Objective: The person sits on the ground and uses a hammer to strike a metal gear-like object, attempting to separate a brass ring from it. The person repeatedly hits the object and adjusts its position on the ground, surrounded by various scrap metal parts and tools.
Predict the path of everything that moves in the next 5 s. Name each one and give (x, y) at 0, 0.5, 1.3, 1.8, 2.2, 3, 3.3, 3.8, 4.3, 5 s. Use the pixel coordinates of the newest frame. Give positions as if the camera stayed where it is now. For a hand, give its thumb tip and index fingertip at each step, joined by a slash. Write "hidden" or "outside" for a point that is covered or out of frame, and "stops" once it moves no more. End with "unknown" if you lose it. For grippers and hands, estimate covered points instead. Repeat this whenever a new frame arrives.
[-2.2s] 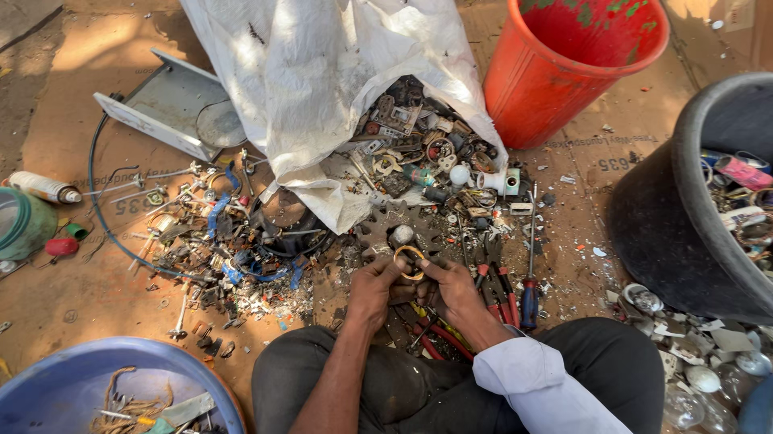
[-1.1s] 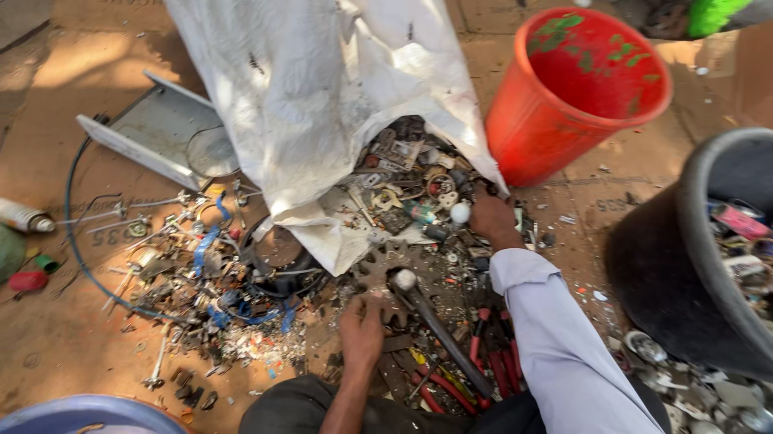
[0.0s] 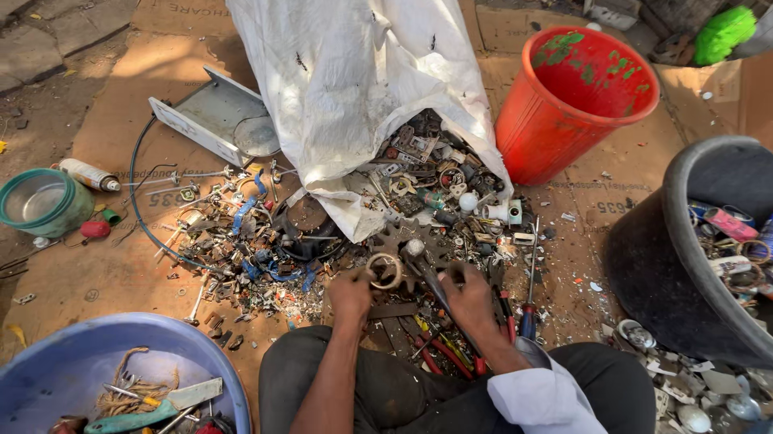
metal hammer with dark handle: (435, 283) (427, 283) (560, 336) (517, 270) (419, 279) (499, 275) (414, 282) (485, 303) (537, 308) (422, 276)
right hand: (439, 280)/(445, 273) (418, 292)/(424, 305) (511, 326)/(479, 298) (479, 299)/(460, 285) (423, 293)/(427, 306) (480, 305)/(462, 303) (420, 290)/(425, 317) (430, 293)/(428, 278) (493, 317)/(467, 297) (431, 288)/(428, 307)

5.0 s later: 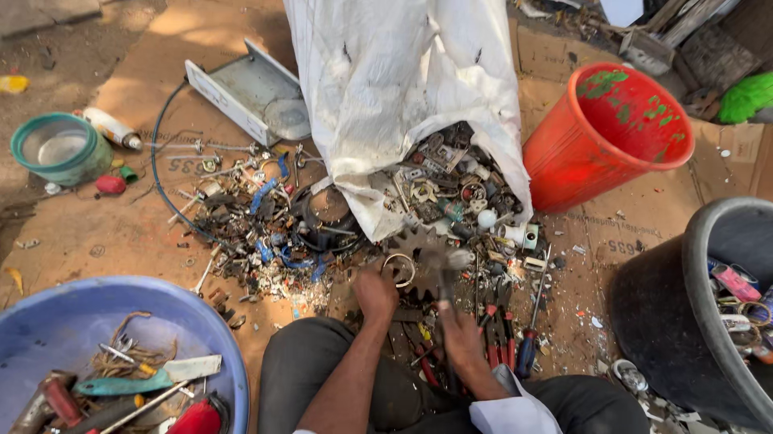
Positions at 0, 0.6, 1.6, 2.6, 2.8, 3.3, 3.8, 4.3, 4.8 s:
metal hammer with dark handle: (444, 289) (420, 299) (560, 351) (446, 286) (529, 289) (450, 286) (432, 299) (487, 323) (438, 294)
pale metal ring fitting: (399, 269) (401, 268) (397, 279) (401, 274) (397, 272) (401, 275) (402, 286) (402, 280) (406, 279)
left hand: (390, 267)/(384, 259) (383, 271)/(384, 263) (390, 277)/(377, 263) (387, 272)/(384, 263) (384, 274)/(380, 259) (387, 274)/(386, 265) (392, 273)/(386, 263) (391, 278)/(384, 265) (406, 277)/(403, 284)
right hand: (445, 302)/(436, 320) (424, 312)/(424, 328) (511, 349)/(487, 331) (450, 306)/(441, 324) (497, 324)/(473, 314) (449, 309)/(442, 317) (435, 311)/(436, 330) (455, 334)/(452, 312) (436, 309)/(438, 329)

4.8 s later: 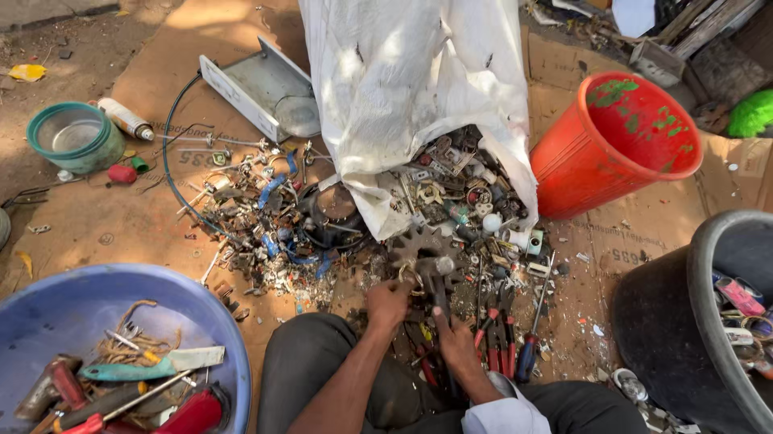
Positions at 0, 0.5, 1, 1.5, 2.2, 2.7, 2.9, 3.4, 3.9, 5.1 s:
metal hammer with dark handle: (440, 295) (478, 289) (444, 291) (450, 310) (444, 320) (444, 320) (444, 320) (444, 320) (444, 320) (435, 288)
pale metal ring fitting: (408, 280) (395, 272) (397, 276) (395, 267) (416, 305) (459, 308) (439, 307) (411, 283) (420, 303) (391, 282)
left hand: (409, 278)/(405, 284) (386, 275)/(380, 261) (394, 279)/(384, 264) (398, 259)/(405, 251) (414, 301)/(418, 299) (388, 289)/(389, 286) (414, 290)/(418, 288) (391, 270)/(405, 278) (404, 284)/(410, 295) (379, 275)/(381, 277)
right hand: (437, 309)/(439, 330) (472, 312)/(457, 322) (446, 300)/(440, 324) (440, 317)/(440, 337) (422, 332)/(429, 312) (467, 302)/(466, 296) (450, 302)/(454, 292) (436, 275)/(430, 270) (450, 300)/(438, 306) (426, 295)/(439, 278)

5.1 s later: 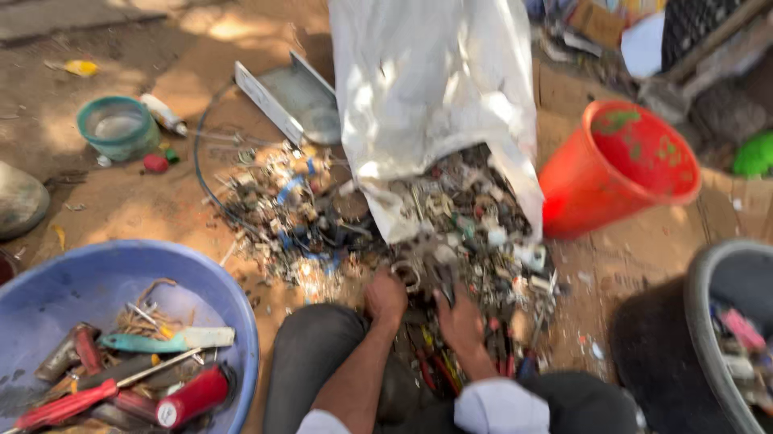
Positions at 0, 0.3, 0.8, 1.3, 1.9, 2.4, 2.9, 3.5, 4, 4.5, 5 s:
metal hammer with dark handle: (447, 283) (457, 284) (442, 319) (442, 319) (442, 319) (442, 319) (444, 322) (471, 290) (624, 363) (522, 286) (470, 269)
pale metal ring fitting: (405, 276) (407, 263) (441, 286) outside hidden hidden hidden hidden hidden hidden hidden
brass ring fitting: (494, 205) (494, 205) (494, 205) (494, 205) (506, 209) (498, 239) (407, 272) (411, 272) (412, 270) stops
left hand: (393, 269)/(396, 271) (397, 266)/(396, 258) (434, 271)/(436, 266) (421, 259)/(419, 251) (414, 260)/(412, 266) (430, 258)/(427, 251) (397, 273)/(394, 274) (403, 272)/(401, 279) (403, 270)/(402, 277) (404, 268)/(398, 274) (403, 269)/(398, 282)
right hand: (438, 287)/(451, 274) (446, 291)/(454, 282) (450, 298)/(460, 286) (609, 282)/(587, 289) (499, 214)/(500, 208) (488, 237)/(492, 234) (428, 323)/(436, 320) (455, 297)/(467, 292) (561, 344)/(545, 301) (495, 296)/(481, 290) (463, 280)/(465, 296)

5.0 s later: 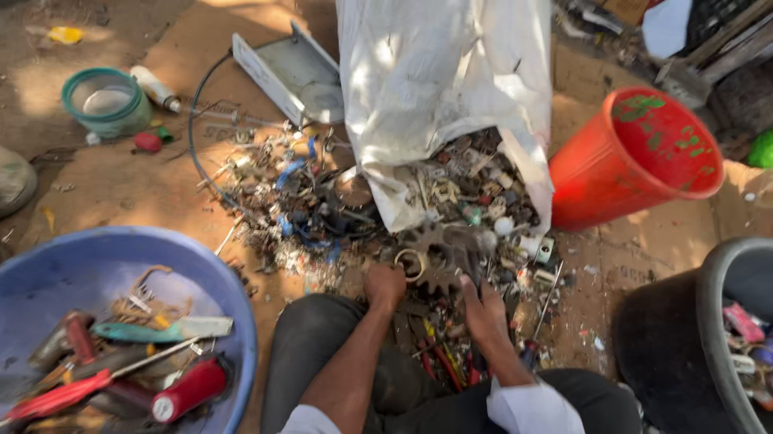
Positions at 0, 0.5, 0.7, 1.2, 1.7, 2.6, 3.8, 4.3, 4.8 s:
metal hammer with dark handle: (471, 271) (446, 281) (508, 275) (470, 272) (448, 283) (442, 287) (441, 292) (502, 278) (457, 281)
brass ring fitting: (409, 264) (409, 273) (417, 269) (415, 268) (413, 277) (415, 276) (415, 278) (423, 274) (422, 274)
left hand: (402, 268)/(397, 282) (405, 268)/(403, 268) (407, 273)/(401, 264) (404, 273)/(400, 268) (400, 274)/(400, 264) (405, 277)/(401, 274) (410, 276)/(409, 261) (407, 273)/(405, 267) (410, 276)/(403, 275)
right hand: (464, 283)/(465, 299) (442, 287)/(447, 306) (488, 291)/(479, 299) (466, 291)/(459, 301) (441, 296)/(451, 310) (442, 297)/(447, 317) (438, 303)/(445, 308) (489, 302)/(477, 299) (447, 300)/(451, 319)

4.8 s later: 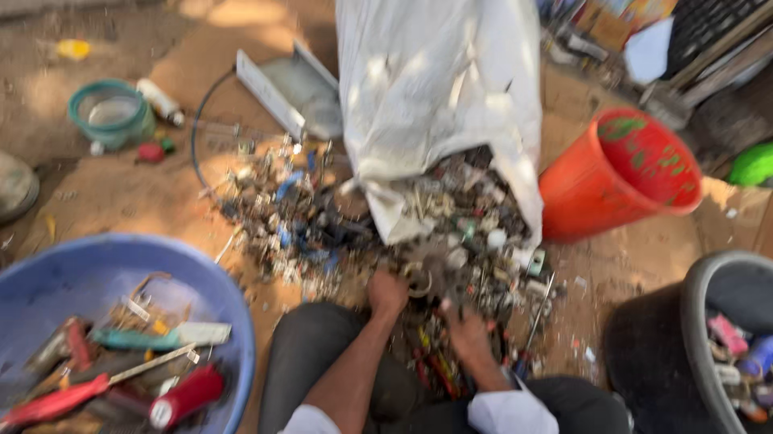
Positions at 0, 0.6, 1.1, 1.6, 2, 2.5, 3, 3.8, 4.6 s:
metal hammer with dark handle: (451, 287) (437, 289) (482, 306) (448, 308) (458, 308) stops
brass ring fitting: (417, 281) (416, 287) (412, 286) (415, 278) (422, 309) (422, 322) (423, 329) (477, 293) hidden
left hand: (405, 283)/(398, 282) (401, 282)/(399, 277) (397, 281)/(398, 276) (399, 275)/(402, 268) (411, 299)/(415, 293) (413, 307)/(416, 298) (419, 317)/(423, 309) (420, 317)/(422, 305) (414, 273)/(410, 276)
right hand: (441, 306)/(445, 325) (430, 303)/(443, 314) (446, 303)/(445, 301) (453, 307)/(463, 305) (446, 308)/(439, 305) (447, 308)/(440, 302) (440, 309)/(433, 303) (495, 299)/(486, 301) (471, 222)/(472, 217)

